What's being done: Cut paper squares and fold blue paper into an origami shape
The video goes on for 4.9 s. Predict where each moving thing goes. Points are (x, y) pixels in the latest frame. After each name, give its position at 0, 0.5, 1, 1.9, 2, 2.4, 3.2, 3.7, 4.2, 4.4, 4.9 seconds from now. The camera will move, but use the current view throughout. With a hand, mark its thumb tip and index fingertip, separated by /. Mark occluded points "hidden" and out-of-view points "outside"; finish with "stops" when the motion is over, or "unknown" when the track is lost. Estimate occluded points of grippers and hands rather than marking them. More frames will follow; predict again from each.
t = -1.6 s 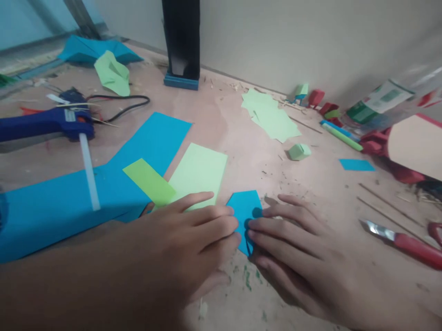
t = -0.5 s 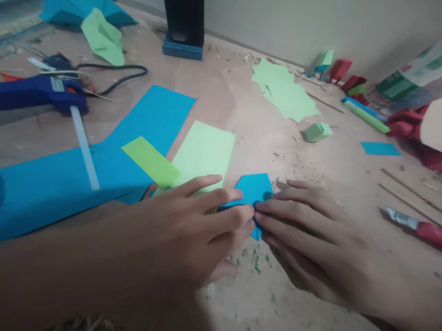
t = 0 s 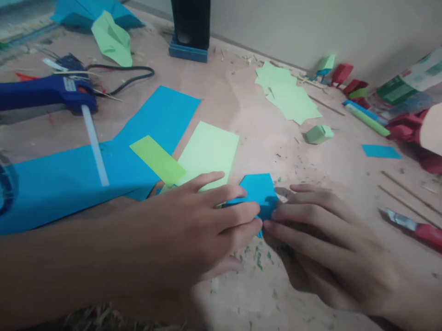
small folded blue origami paper: (256, 200) (256, 201) (256, 200) (258, 214) (258, 213) (256, 212) (255, 212) (256, 215) (252, 214) stops
left hand: (243, 258)/(259, 227) (243, 259)/(258, 227) (242, 262)/(261, 227) (234, 232)/(248, 232) (235, 233)/(248, 230) (236, 236)/(242, 230) (238, 235)/(244, 231) (239, 248)/(249, 234) (241, 239)/(238, 234) (237, 242)/(243, 234) unknown
right hand: (286, 240)/(268, 235) (285, 242)/(264, 241) (298, 210)/(276, 210) (309, 222)/(285, 225) (310, 225)/(287, 231) (308, 224)/(282, 226) (286, 235)/(268, 217) (285, 230)/(273, 231) (270, 245)/(261, 222) (269, 248)/(261, 224) (269, 250)/(259, 224)

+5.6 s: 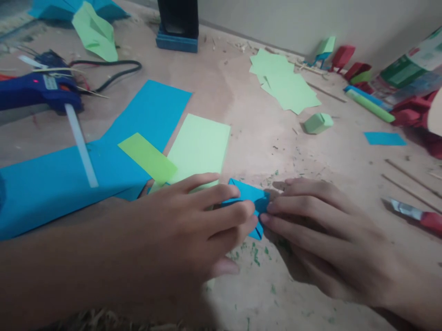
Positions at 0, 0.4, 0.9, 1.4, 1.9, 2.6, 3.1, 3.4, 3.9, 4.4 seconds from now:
small folded blue origami paper: (247, 206) (248, 207) (249, 207) (248, 207) (248, 206) (248, 206) (247, 207) (247, 207) (253, 235) (261, 259)
left hand: (240, 258)/(254, 225) (241, 262)/(251, 224) (236, 251)/(245, 230) (234, 253)/(243, 231) (237, 258)/(250, 232) (236, 258)/(247, 231) (238, 256)/(251, 228) (238, 264)/(252, 229) (230, 254)/(249, 241) (261, 273)/(253, 228)
right hand: (284, 232)/(264, 227) (290, 246)/(263, 246) (286, 240)/(260, 232) (283, 240)/(257, 233) (284, 245)/(258, 234) (287, 235)/(262, 233) (294, 211)/(271, 206) (295, 205)/(271, 199) (270, 218)/(264, 210) (318, 263)/(296, 267)

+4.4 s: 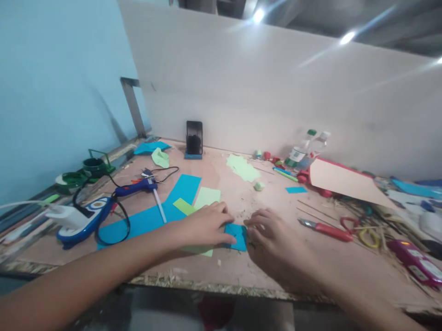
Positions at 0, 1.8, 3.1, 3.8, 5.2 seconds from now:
small folded blue origami paper: (235, 236) (250, 211) (243, 210) (246, 208) (246, 211)
left hand: (236, 240)/(232, 229) (257, 207)/(245, 202) (246, 209)/(242, 203) (248, 203)/(244, 203) (248, 212)/(245, 211)
right hand: (250, 228)/(247, 236) (255, 209)/(252, 213) (252, 207)/(243, 202) (247, 207)/(241, 202) (256, 211)/(251, 211)

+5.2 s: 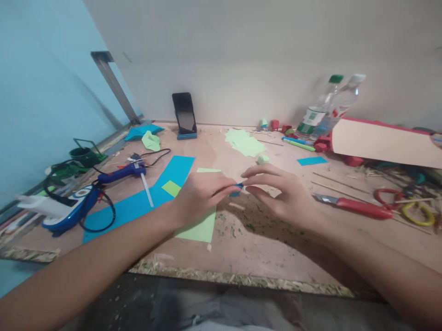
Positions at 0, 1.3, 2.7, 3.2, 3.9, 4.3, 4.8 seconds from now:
small folded blue origami paper: (237, 189) (240, 192) (238, 198) (237, 191) (232, 179) (235, 180) (237, 179)
left hand: (239, 190)/(237, 189) (242, 194)/(243, 191) (242, 183)/(237, 193) (237, 176)/(234, 186) (231, 165)/(226, 175) (233, 166)/(229, 177) (235, 167)/(229, 177)
right hand: (250, 187)/(242, 188) (244, 186)/(245, 190) (234, 198)/(247, 210) (237, 194)/(245, 211) (240, 191)/(235, 193) (243, 188)/(240, 196) (244, 188)/(242, 195)

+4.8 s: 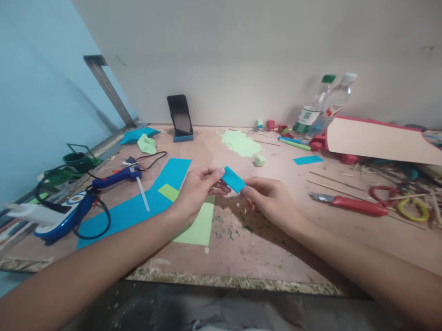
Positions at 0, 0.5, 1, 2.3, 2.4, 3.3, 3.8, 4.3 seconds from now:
small folded blue origami paper: (233, 180) (234, 179) (232, 181) (235, 196) (237, 190) (235, 183) (237, 182) (238, 184)
left hand: (230, 169)/(225, 179) (228, 167)/(224, 177) (229, 168)/(227, 179) (238, 180)/(232, 189) (237, 178)/(233, 187) (239, 185)/(233, 189) (234, 183)/(234, 183) (236, 183)/(229, 182)
right hand: (240, 189)/(239, 196) (244, 185)/(242, 197) (239, 186)/(244, 203) (236, 193)/(240, 208) (239, 188)/(241, 202) (235, 195)/(233, 176) (240, 186)/(234, 178) (242, 187)/(244, 190)

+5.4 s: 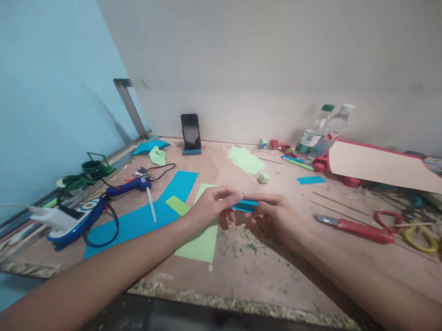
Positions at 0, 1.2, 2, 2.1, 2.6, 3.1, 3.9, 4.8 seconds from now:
small folded blue origami paper: (244, 205) (242, 215) (243, 220) (242, 221) (241, 210) (243, 206) (241, 209) (242, 204)
left hand: (245, 202)/(242, 205) (242, 208)/(239, 221) (244, 211)/(238, 222) (244, 212)/(240, 222) (243, 202)/(235, 213) (246, 211)/(237, 213) (242, 216)/(250, 200) (242, 209)/(237, 200)
right hand: (248, 210)/(241, 203) (242, 208)/(243, 220) (242, 212)/(244, 226) (241, 213)/(244, 226) (243, 207)/(247, 222) (243, 207)/(247, 218) (241, 210)/(241, 216) (245, 205)/(249, 211)

